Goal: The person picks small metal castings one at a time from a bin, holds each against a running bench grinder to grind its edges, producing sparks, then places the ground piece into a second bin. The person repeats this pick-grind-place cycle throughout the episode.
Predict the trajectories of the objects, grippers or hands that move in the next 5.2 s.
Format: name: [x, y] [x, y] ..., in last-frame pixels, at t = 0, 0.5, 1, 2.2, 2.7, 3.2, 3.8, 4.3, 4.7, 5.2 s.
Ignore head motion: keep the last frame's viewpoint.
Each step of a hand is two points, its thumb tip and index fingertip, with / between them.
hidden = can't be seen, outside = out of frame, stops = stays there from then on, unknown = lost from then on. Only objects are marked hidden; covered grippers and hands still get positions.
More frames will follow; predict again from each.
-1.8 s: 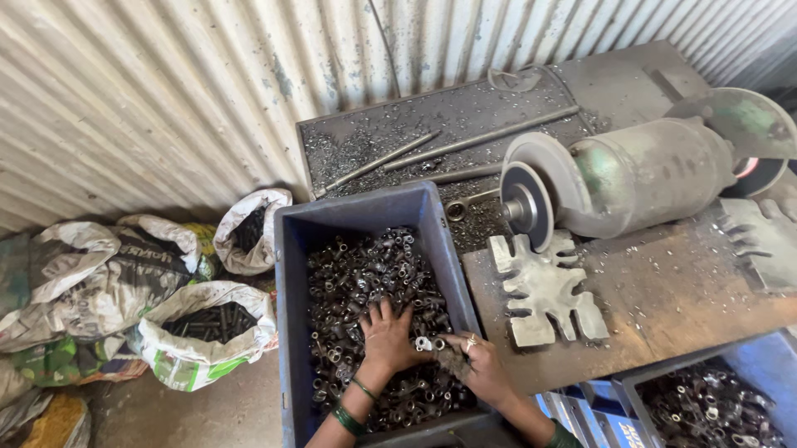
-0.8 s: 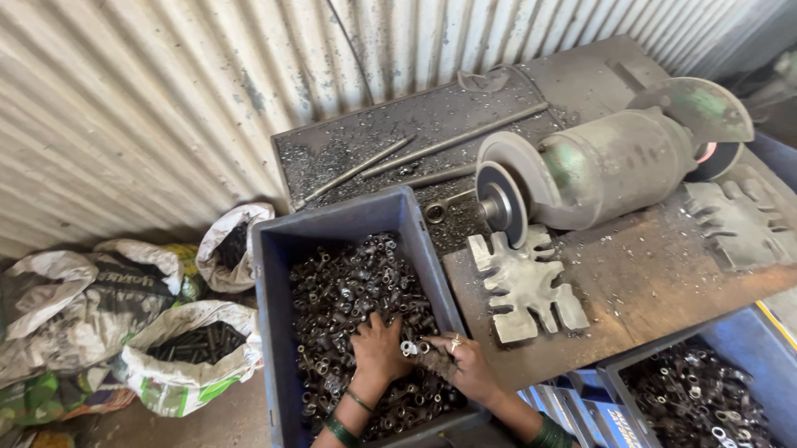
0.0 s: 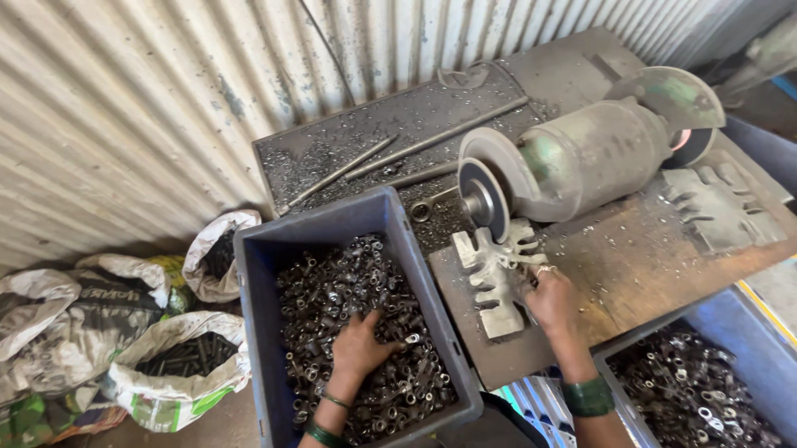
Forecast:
small metal casting: [509, 261] [511, 247] [511, 246] [511, 249] [537, 252] hidden hidden hidden hidden hidden
small metal casting: hidden [373, 338] [408, 358] [409, 324] [405, 324] [411, 323] [398, 328] [404, 319] [402, 323] [396, 324]
left hand: [399, 348]/[378, 312] [368, 304]/[370, 308] [399, 342]/[409, 343] [409, 323]/[410, 304] [408, 320]/[409, 303] [415, 324]/[416, 305] [408, 321]/[401, 303] stops
right hand: [520, 281]/[528, 267] [520, 259]/[529, 248] [518, 254]/[533, 245] [519, 266]/[526, 259] [534, 264]/[544, 260] [588, 283]/[581, 270] [458, 311]/[462, 285] [427, 315]/[428, 284] [539, 273]/[547, 262] [553, 220]/[553, 212]

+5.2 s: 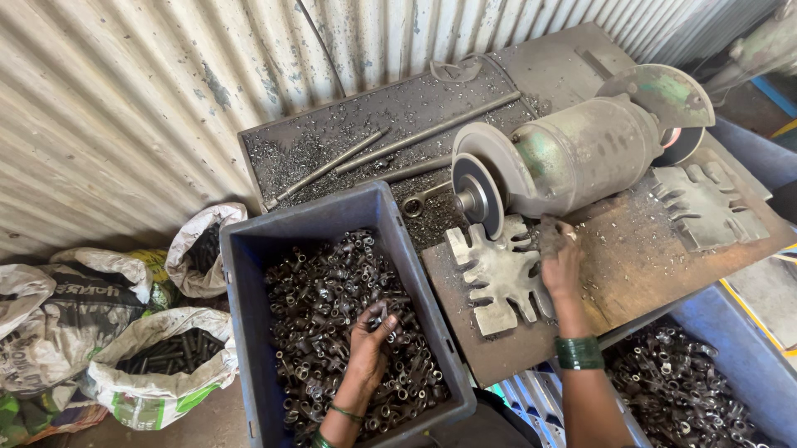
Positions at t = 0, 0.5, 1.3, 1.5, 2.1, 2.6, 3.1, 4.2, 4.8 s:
small metal casting: [387, 320] [382, 327] [387, 318] [390, 319] [413, 317] [509, 272] [505, 253] [502, 242] [507, 252]
left hand: [396, 317]/[390, 302] [387, 314]/[385, 303] [385, 305]/[384, 293] [387, 306]/[385, 296] [424, 330]/[411, 303] [396, 312]/[394, 297] [379, 309]/[386, 307] stops
right hand: [544, 217]/[544, 208] [576, 261]/[545, 250] [463, 302]/[482, 265] [442, 358]/[442, 312] [421, 313]/[421, 294] [495, 281]/[496, 275] [511, 271]/[519, 260] [510, 249]/[519, 240] [510, 264]/[515, 250]

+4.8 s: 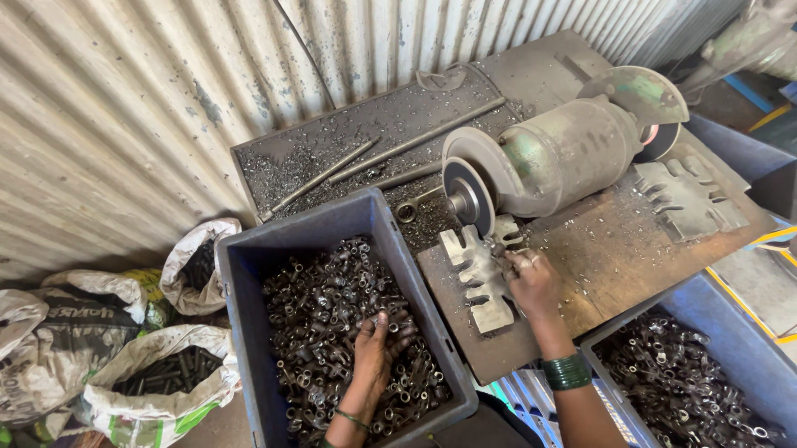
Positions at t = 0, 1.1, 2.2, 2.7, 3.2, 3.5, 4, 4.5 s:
small metal casting: [392, 324] [394, 329] [424, 335] [489, 268] [496, 245] [491, 244] [492, 242] [501, 249]
left hand: [381, 313]/[390, 313] [387, 317]/[398, 321] [414, 318]/[419, 324] [378, 333]/[342, 298] [327, 333]/[312, 318] [331, 350]/[303, 336] [329, 347]/[307, 338] [319, 329]/[310, 328]
right hand: [504, 264]/[508, 251] [504, 264]/[509, 256] [474, 322]/[454, 307] [494, 284]/[493, 270] [503, 261]/[512, 252] [504, 254]/[513, 241] [503, 252]/[509, 240] [504, 269]/[505, 254]

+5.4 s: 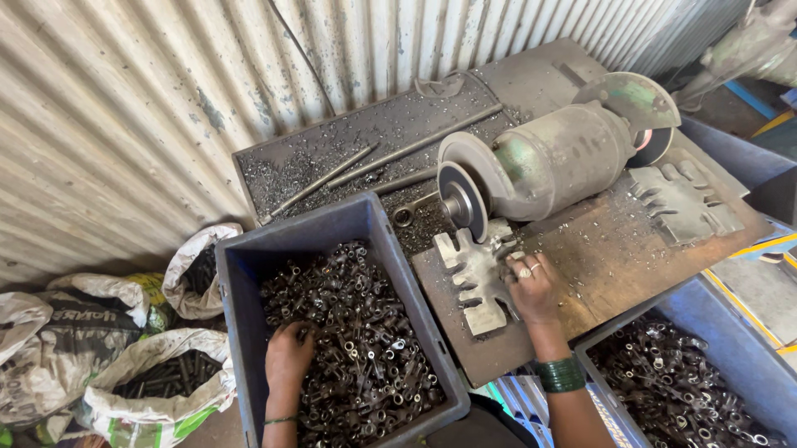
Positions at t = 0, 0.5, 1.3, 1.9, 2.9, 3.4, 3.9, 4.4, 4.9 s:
small metal casting: [506, 251] [485, 246] hidden hidden hidden hidden hidden hidden hidden
small metal casting: [303, 332] [282, 328] [386, 311] [498, 268] [491, 251] [493, 261] [496, 254] hidden hidden
small metal casting: hidden hidden hidden hidden hidden hidden hidden [364, 349] [389, 350]
left hand: [312, 329]/[308, 321] [294, 318]/[287, 312] [386, 309]/[385, 285] [377, 346]/[344, 309] [396, 370]/[378, 336] [392, 366]/[368, 331] [385, 367]/[374, 335] [372, 360]/[371, 349] [379, 348]/[375, 344]
right hand: [506, 268]/[509, 258] [495, 250]/[504, 241] [455, 343]/[452, 312] [506, 281]/[516, 274] [493, 262]/[504, 254] [500, 278]/[502, 263] [499, 268]/[511, 261] [649, 314]/[666, 305] [396, 370]/[390, 341]

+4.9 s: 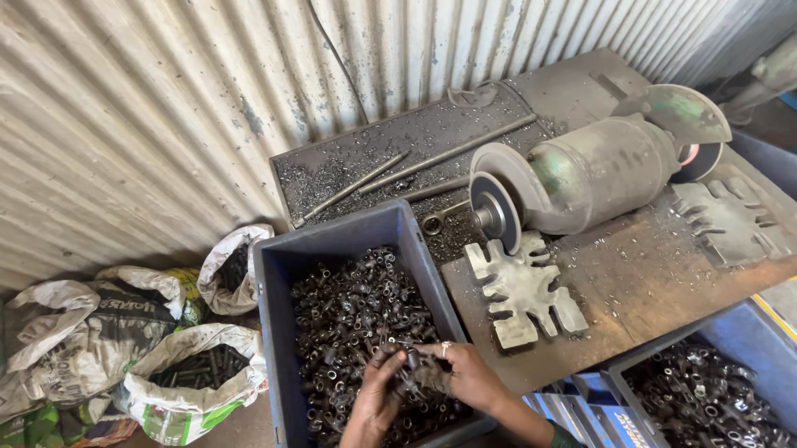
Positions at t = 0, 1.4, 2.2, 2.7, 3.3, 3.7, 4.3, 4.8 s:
small metal casting: [412, 357] [528, 288] [519, 262] [517, 262] [521, 268] [521, 262] [562, 286] hidden
left hand: [403, 355]/[399, 351] [418, 369]/[411, 334] [403, 334]/[387, 321] [422, 326]/[424, 326] [400, 319]/[402, 320] [408, 320]/[418, 323] stops
right hand: [419, 379]/[414, 348] [535, 300]/[535, 280] [531, 270]/[540, 256] [518, 270]/[532, 267] [528, 280]/[537, 269] [519, 273]/[534, 270] [552, 287]/[564, 279] [561, 334]/[570, 310]

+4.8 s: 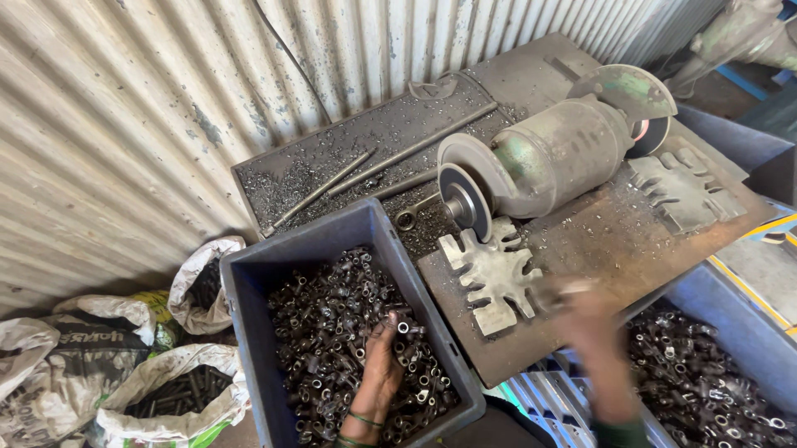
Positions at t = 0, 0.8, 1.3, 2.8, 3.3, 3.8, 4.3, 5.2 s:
small metal casting: [408, 329] [494, 268] [493, 248] [491, 245] [491, 247] hidden hidden hidden
small metal casting: hidden hidden hidden hidden hidden [417, 341] [436, 333] [499, 257]
left hand: [393, 313]/[404, 317] [430, 363]/[414, 325] [431, 372]/[417, 338] [434, 401]/[425, 363] [422, 409]/[426, 359] [434, 359]/[425, 335] [434, 346]/[436, 330] [430, 376]/[417, 339]
right hand: [540, 314]/[546, 290] [506, 283]/[510, 273] [501, 255]/[511, 243] [502, 250]/[510, 243] [506, 255]/[512, 242] [581, 250]/[604, 247] [444, 340]/[438, 328] [504, 270]/[509, 257]

